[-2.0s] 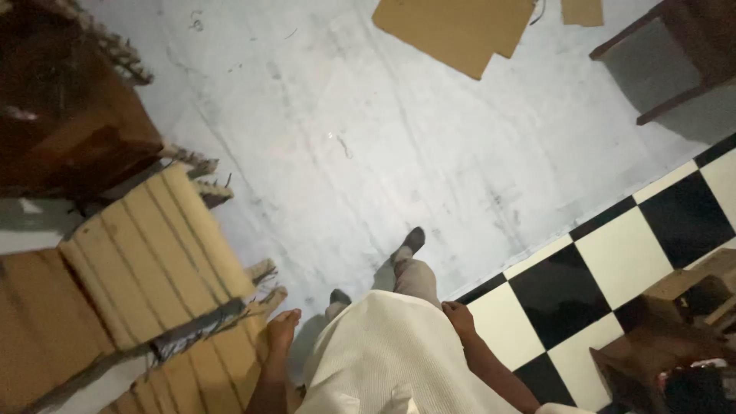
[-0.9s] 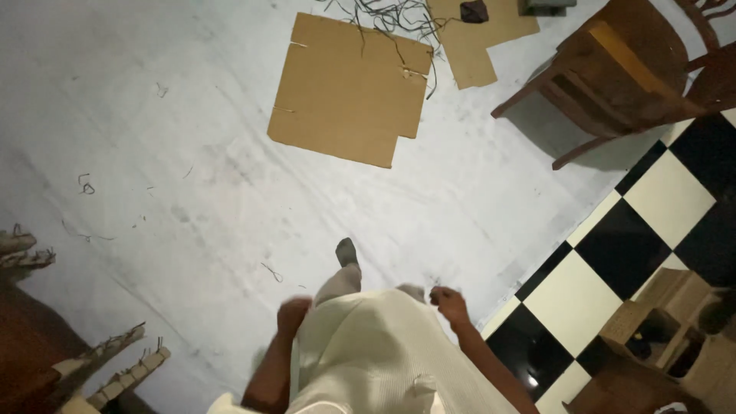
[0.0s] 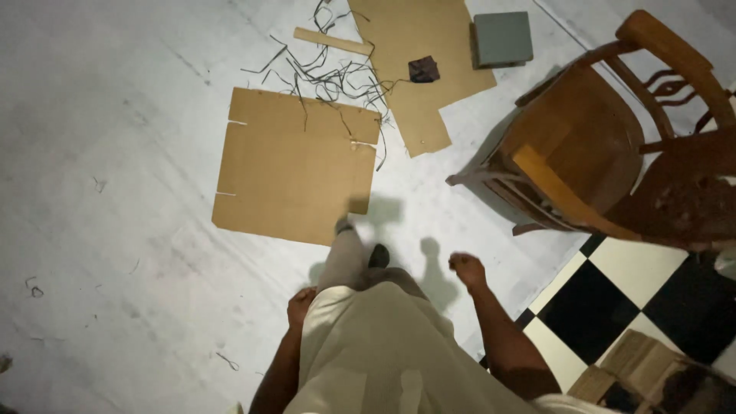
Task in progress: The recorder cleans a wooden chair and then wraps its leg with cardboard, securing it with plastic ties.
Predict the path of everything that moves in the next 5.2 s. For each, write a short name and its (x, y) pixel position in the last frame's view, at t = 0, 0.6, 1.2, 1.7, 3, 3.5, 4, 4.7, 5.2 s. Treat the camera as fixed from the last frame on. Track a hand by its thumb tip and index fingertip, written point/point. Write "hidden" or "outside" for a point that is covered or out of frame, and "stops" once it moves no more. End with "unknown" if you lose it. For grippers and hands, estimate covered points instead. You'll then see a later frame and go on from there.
folded cardboard strip: (333, 41) (333, 41) (333, 41) (333, 41) (333, 41) (329, 34) (354, 65) (403, 81) (434, 99)
black plastic tie: hidden hidden hidden hidden hidden hidden hidden (400, 77) (437, 87)
left hand: (313, 288)/(314, 289) (327, 172)/(326, 174) (414, 149)/(414, 158) (398, 75)/(401, 77) (415, 65)/(414, 70) (407, 94)/(407, 98) (414, 96)/(413, 100) (419, 69)/(407, 84) (441, 90)/(436, 103)
right hand: (453, 256)/(450, 258) (438, 166)/(440, 163) (470, 30)/(477, 42) outside/(424, 2) (357, 22)/(354, 24) (351, 35)/(350, 47) (354, 54)/(351, 57) (409, 83)/(400, 95) (451, 90)/(442, 104)

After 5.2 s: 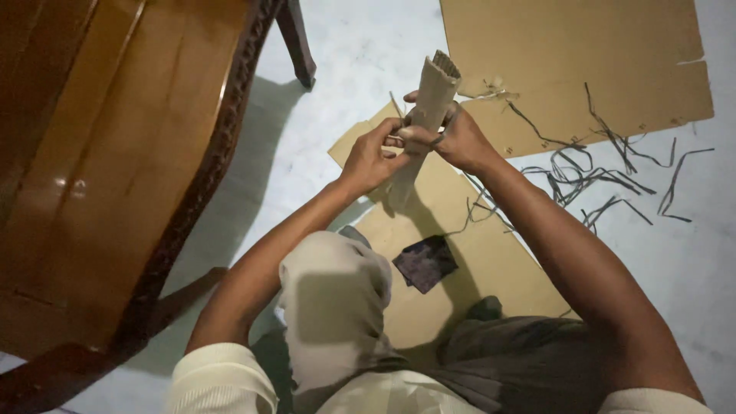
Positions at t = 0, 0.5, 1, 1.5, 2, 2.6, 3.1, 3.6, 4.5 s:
folded cardboard strip: (421, 129) (404, 121) (433, 114) (433, 121) (453, 142) (532, 155) (414, 109) (349, 110) (274, 173)
dark purple cloth: (425, 263) (425, 263) (425, 263) (425, 263) (425, 263) (425, 263) (425, 263) (419, 271) (223, 70)
black plastic tie: (444, 129) (437, 117) (534, 82) (544, 113) (571, 177) (561, 214) (487, 200) hidden hidden
left hand: (414, 156)/(410, 126) (406, 149)/(397, 120) (422, 139)/(422, 107) (422, 137)/(423, 121) (445, 149)/(447, 127) (510, 165)/(510, 155) (411, 128)/(412, 118) (357, 127)/(355, 119) (221, 212)/(210, 178)
right hand: (407, 130)/(410, 100) (393, 123)/(416, 88) (552, 86)/(541, 23) (559, 130)/(545, 129) (576, 177)/(575, 180) (564, 220)/(563, 218) (489, 212)/(490, 201) (434, 278)/(420, 254) (233, 98)/outside

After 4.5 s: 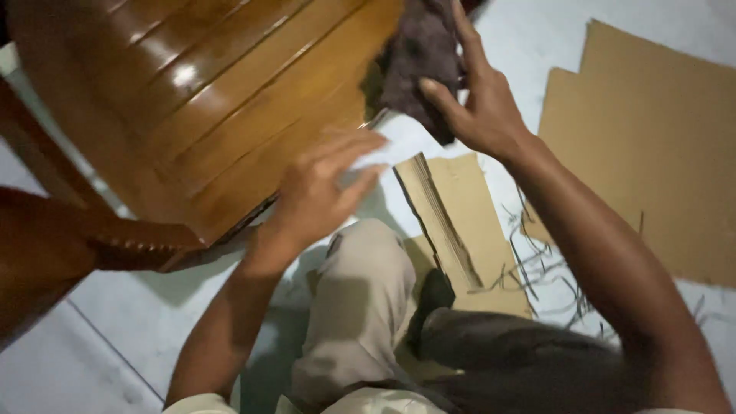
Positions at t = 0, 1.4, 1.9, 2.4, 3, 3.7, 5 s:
dark purple cloth: (421, 67) (285, 7) outside outside outside outside (304, 49)
left hand: (381, 171)/(383, 141) (275, 117)/(246, 91) (252, 88)/(208, 58) (252, 84)/(192, 46) (255, 88)/(197, 54) (253, 86)/(198, 52) (256, 88)/(205, 52)
right hand: (422, 90)/(452, 10) (285, 30)/outside outside outside outside outside (313, 75)/(291, 17)

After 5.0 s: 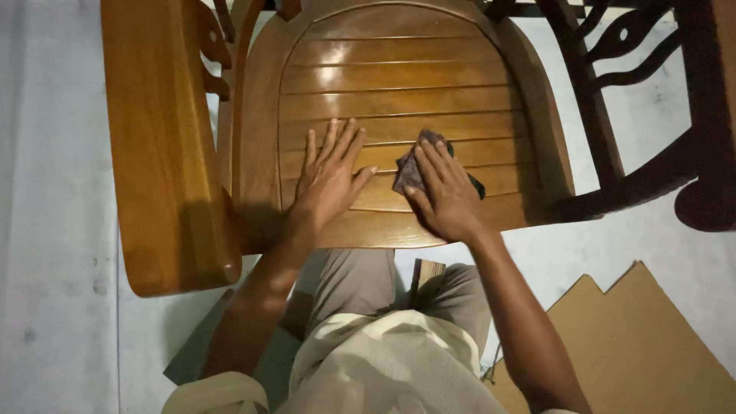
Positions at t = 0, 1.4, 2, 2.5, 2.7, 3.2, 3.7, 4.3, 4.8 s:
dark purple cloth: (421, 166) (338, 156) (295, 128) (294, 135) (295, 135) (287, 77) (279, 51) (281, 108) (297, 155)
left hand: (373, 170)/(359, 128) (336, 216)/(311, 180) (350, 233)/(334, 188) (342, 227)/(320, 187) (342, 222)/(334, 208) (340, 214)/(322, 182) (346, 212)/(325, 181) (352, 229)/(338, 210) (350, 232)/(344, 215)
right hand: (415, 185)/(428, 142) (337, 188)/(328, 143) (292, 166)/(279, 126) (282, 179)/(256, 159) (277, 172)/(250, 148) (264, 81)/(255, 48) (271, 58)/(269, 21) (269, 139)/(247, 107) (273, 192)/(255, 169)

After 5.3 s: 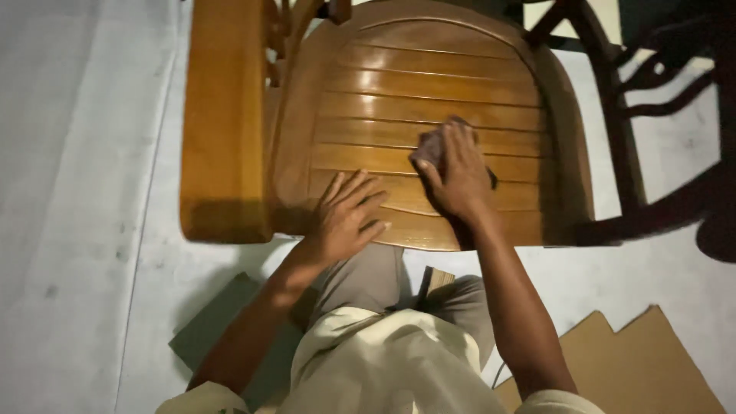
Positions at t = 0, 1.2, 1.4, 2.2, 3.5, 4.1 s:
dark purple cloth: (442, 149) (545, 184) outside outside outside (629, 4)
left hand: (384, 224)/(384, 195) (451, 200)/(455, 166) (471, 186)/(474, 154) (504, 117)/(520, 70) (486, 94)/(484, 65) (455, 108)/(461, 82)
right hand: (424, 163)/(446, 126) (549, 196)/(548, 179) (715, 221)/outside (728, 162)/outside outside (610, 35)/outside

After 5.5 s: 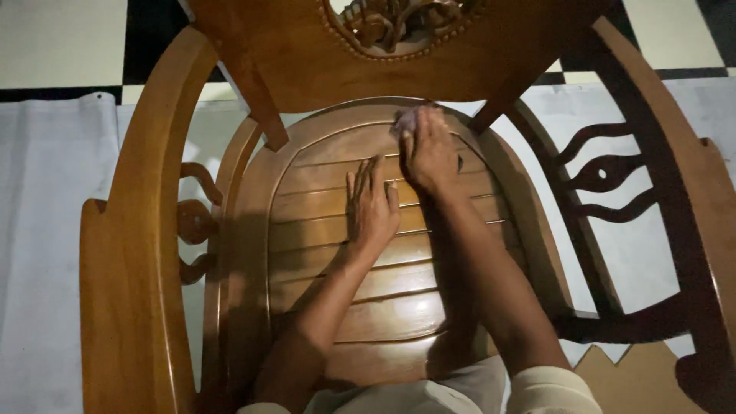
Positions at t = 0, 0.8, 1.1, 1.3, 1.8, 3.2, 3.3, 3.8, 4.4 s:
dark purple cloth: (413, 124) (350, 126) (373, 134) (425, 130) (421, 166) (476, 63) (488, 52) (453, 58) (407, 93)
left hand: (392, 183)/(380, 155) (378, 174)/(355, 151) (383, 175)/(356, 151) (403, 192)/(376, 156) (413, 199)/(394, 166) stops
right hand: (396, 141)/(407, 112) (348, 159)/(335, 123) (366, 162)/(362, 126) (423, 143)/(436, 113) (425, 180)/(434, 150) (469, 88)/(449, 61) (474, 75)/(467, 38) (445, 84)/(435, 51) (408, 121)/(388, 91)

